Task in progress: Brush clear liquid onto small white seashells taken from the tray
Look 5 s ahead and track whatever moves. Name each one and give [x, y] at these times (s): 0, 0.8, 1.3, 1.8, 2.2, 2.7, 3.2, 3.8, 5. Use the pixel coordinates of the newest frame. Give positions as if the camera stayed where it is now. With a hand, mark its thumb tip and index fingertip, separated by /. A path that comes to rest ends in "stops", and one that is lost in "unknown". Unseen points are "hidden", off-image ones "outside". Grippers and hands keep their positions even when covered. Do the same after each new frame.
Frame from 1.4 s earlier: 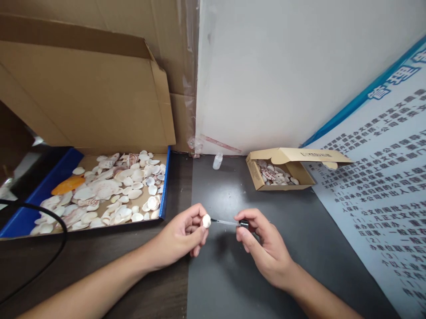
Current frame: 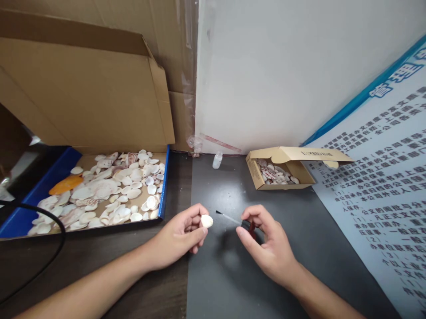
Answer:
small brush with black cap: [234, 221] [230, 228] [231, 227] [234, 222] [232, 224] [229, 217] [226, 223] [223, 229] [226, 224]
left hand: [215, 227]/[207, 227] [213, 226]/[206, 227] [213, 227]/[206, 229] [215, 227]/[208, 228] [214, 222]/[207, 223] [209, 220]/[205, 220] [210, 224]/[202, 223] stops
right hand: [237, 233]/[241, 228] [236, 233]/[238, 229] [238, 231]/[240, 228] [240, 229]/[242, 224] [237, 232]/[239, 226] [236, 227]/[236, 223] [236, 229]/[234, 228] [227, 239]/[228, 237] [228, 242]/[232, 242]

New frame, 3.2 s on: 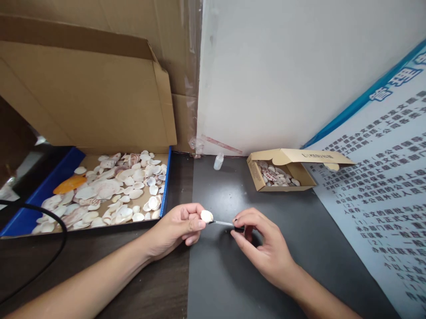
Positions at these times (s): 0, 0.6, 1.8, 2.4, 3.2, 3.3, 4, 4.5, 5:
small brush with black cap: [227, 224] [224, 230] [227, 225] [229, 227] [225, 242] [229, 238] [227, 236] [238, 232] [233, 222]
small white seashell: [207, 216] [205, 217] [207, 217] [208, 219] [208, 220] [210, 223] [211, 224] stops
left hand: [211, 224]/[204, 224] [209, 227]/[201, 226] [211, 227]/[201, 226] [211, 229]/[202, 227] [212, 229]/[202, 228] [214, 231]/[203, 229] [216, 231]/[207, 230] [219, 234]/[211, 235] [217, 231]/[211, 232]
right hand: [236, 230]/[235, 229] [228, 240]/[229, 238] [229, 243]/[233, 243] [227, 247]/[234, 247] [227, 250]/[234, 251] [230, 246]/[237, 249] [232, 240]/[240, 244] [244, 228]/[247, 237] [238, 237]/[235, 232]

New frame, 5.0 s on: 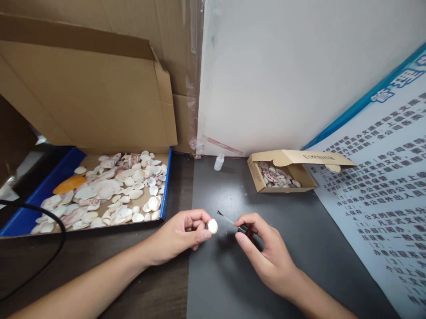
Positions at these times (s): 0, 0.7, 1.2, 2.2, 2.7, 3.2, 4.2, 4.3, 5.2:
small brush with black cap: [233, 223] [233, 225] [225, 229] [222, 228] [225, 229] [228, 225] [228, 220] [223, 229] [222, 236]
small white seashell: [213, 226] [211, 226] [207, 218] [206, 215] [207, 213] [208, 220] [208, 223] stops
left hand: [217, 233]/[211, 234] [216, 233]/[206, 234] [210, 226]/[201, 227] [209, 222]/[203, 222] [209, 220]/[206, 219] [213, 224]/[206, 226] [215, 229]/[206, 231] stops
right hand: [239, 238]/[235, 234] [237, 240]/[237, 238] [235, 245]/[231, 242] [234, 243]/[226, 241] [234, 247]/[227, 244] [238, 239]/[227, 235] [236, 243]/[225, 235] [237, 244]/[225, 236] [238, 246]/[227, 236]

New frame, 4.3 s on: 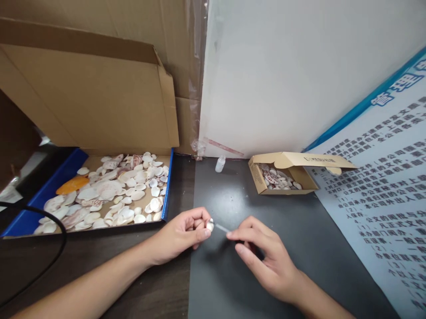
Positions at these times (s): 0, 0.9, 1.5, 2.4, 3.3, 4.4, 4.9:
small brush with black cap: [225, 230] [224, 238] [231, 234] [234, 227] [234, 226] [231, 253] [231, 253]
left hand: [217, 230]/[208, 232] [217, 230]/[209, 232] [216, 228]/[209, 231] [215, 228]/[208, 229] [217, 232]/[210, 234] [141, 183]/[140, 183] [123, 205]/[128, 203]
right hand: [238, 246]/[226, 238] [240, 248]/[229, 237] [242, 240]/[238, 233] [240, 240]/[238, 234] [243, 238]/[241, 229] [242, 250]/[236, 250] [241, 248]/[235, 250]

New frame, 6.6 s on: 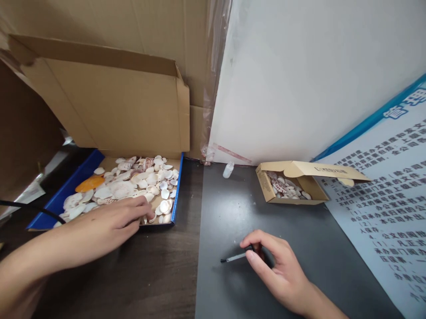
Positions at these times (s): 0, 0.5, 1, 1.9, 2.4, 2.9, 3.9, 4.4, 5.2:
small brush with black cap: [238, 256] [239, 257] [239, 257] [239, 257] [240, 257] [240, 257] [240, 257] [240, 257] [248, 236]
small white seashell: hidden hidden hidden [136, 202] [145, 192] [152, 193] [152, 189] [146, 188] [226, 234]
right hand: [247, 252]/[242, 254] [247, 252]/[242, 254] [248, 252]/[243, 254] [249, 254]/[244, 255] [248, 253]/[243, 253] [250, 253]/[244, 255] [249, 254]/[244, 254] [250, 254]/[244, 254] [255, 241]/[253, 238]

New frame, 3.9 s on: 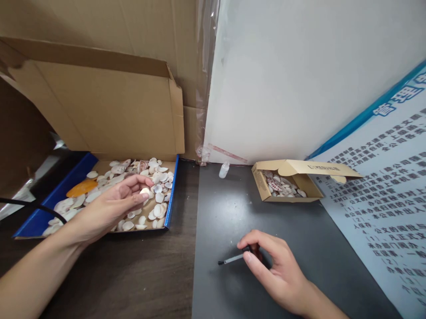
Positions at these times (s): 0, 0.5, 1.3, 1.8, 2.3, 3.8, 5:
small brush with black cap: [236, 258] [236, 258] [243, 236] [240, 241] [245, 238] [239, 238] [237, 243]
small white seashell: [145, 192] [140, 191] [222, 235] [221, 239] [221, 240] [218, 234] [218, 236]
left hand: [153, 191]/[152, 187] [150, 192]/[148, 188] [227, 240]/[221, 231] [226, 245]/[220, 235] [225, 244]/[220, 235] [222, 238]/[219, 230] [222, 240]/[219, 231]
right hand: [245, 254]/[240, 254] [245, 254]/[240, 254] [251, 241]/[248, 238] [251, 242]/[246, 239] [250, 245]/[247, 239] [248, 246]/[244, 240] [248, 246]/[243, 240]

